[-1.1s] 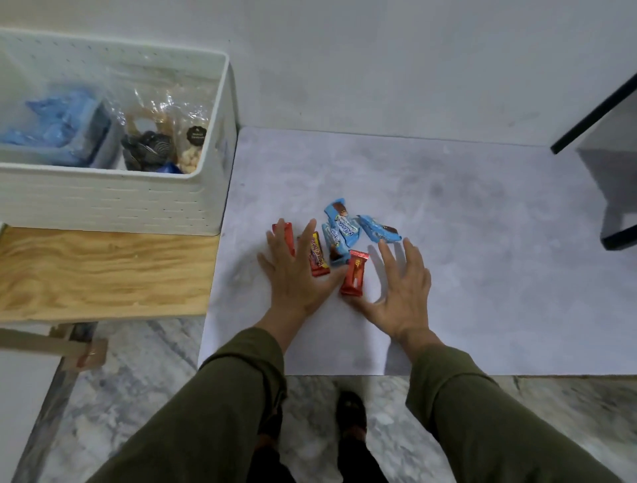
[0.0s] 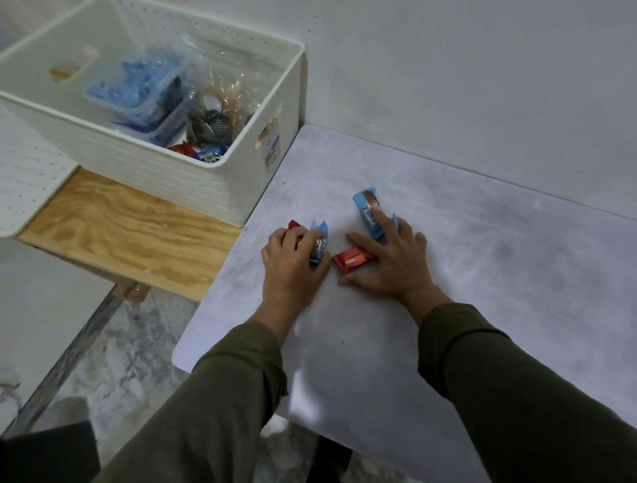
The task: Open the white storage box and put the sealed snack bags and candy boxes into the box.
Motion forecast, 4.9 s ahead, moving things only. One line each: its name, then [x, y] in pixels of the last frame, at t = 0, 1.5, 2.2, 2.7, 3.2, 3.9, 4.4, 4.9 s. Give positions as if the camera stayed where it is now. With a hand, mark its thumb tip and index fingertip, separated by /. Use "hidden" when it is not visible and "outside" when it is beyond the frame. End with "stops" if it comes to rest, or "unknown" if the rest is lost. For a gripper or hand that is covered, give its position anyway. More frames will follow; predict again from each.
bunch of two red and one blue snack packets: [311, 241] [235, 104] [174, 138] [174, 138] hidden hidden hidden hidden
bunch of two blue and one red snack packets: [367, 230] [293, 104] [184, 141] [184, 141] hidden hidden hidden hidden
white perforated box lid: [27, 179] [27, 179] [27, 179] [27, 179] [27, 179] outside outside outside
left hand: [325, 255]/[317, 236] [228, 116]/[226, 78] [141, 87]/[146, 55] outside outside outside outside outside
right hand: [339, 277]/[350, 237] [286, 130]/[309, 119] [158, 101]/[180, 57] outside outside/[6, 187] outside/[14, 194] outside outside

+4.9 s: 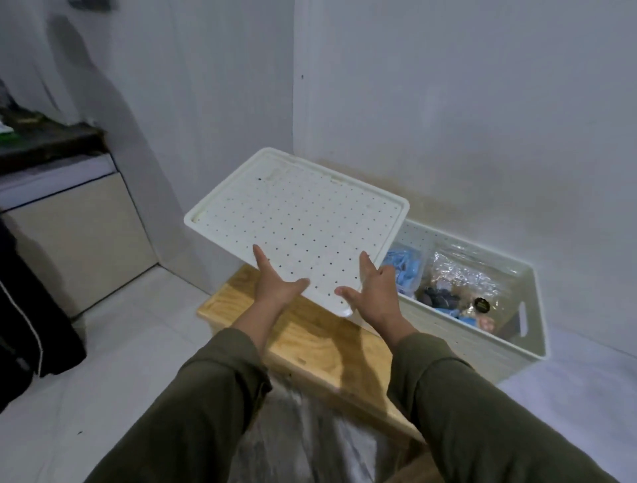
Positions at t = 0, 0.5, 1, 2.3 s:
white perforated box lid: [299, 225] [431, 259] [474, 287] [483, 279]
left hand: [309, 279]/[254, 245] [456, 308]/[378, 285] [503, 330]/[431, 298] [487, 336]/[455, 302]
right hand: [335, 286]/[366, 252] [484, 315]/[503, 276] [527, 339]/[534, 309] [553, 323]/[565, 301]

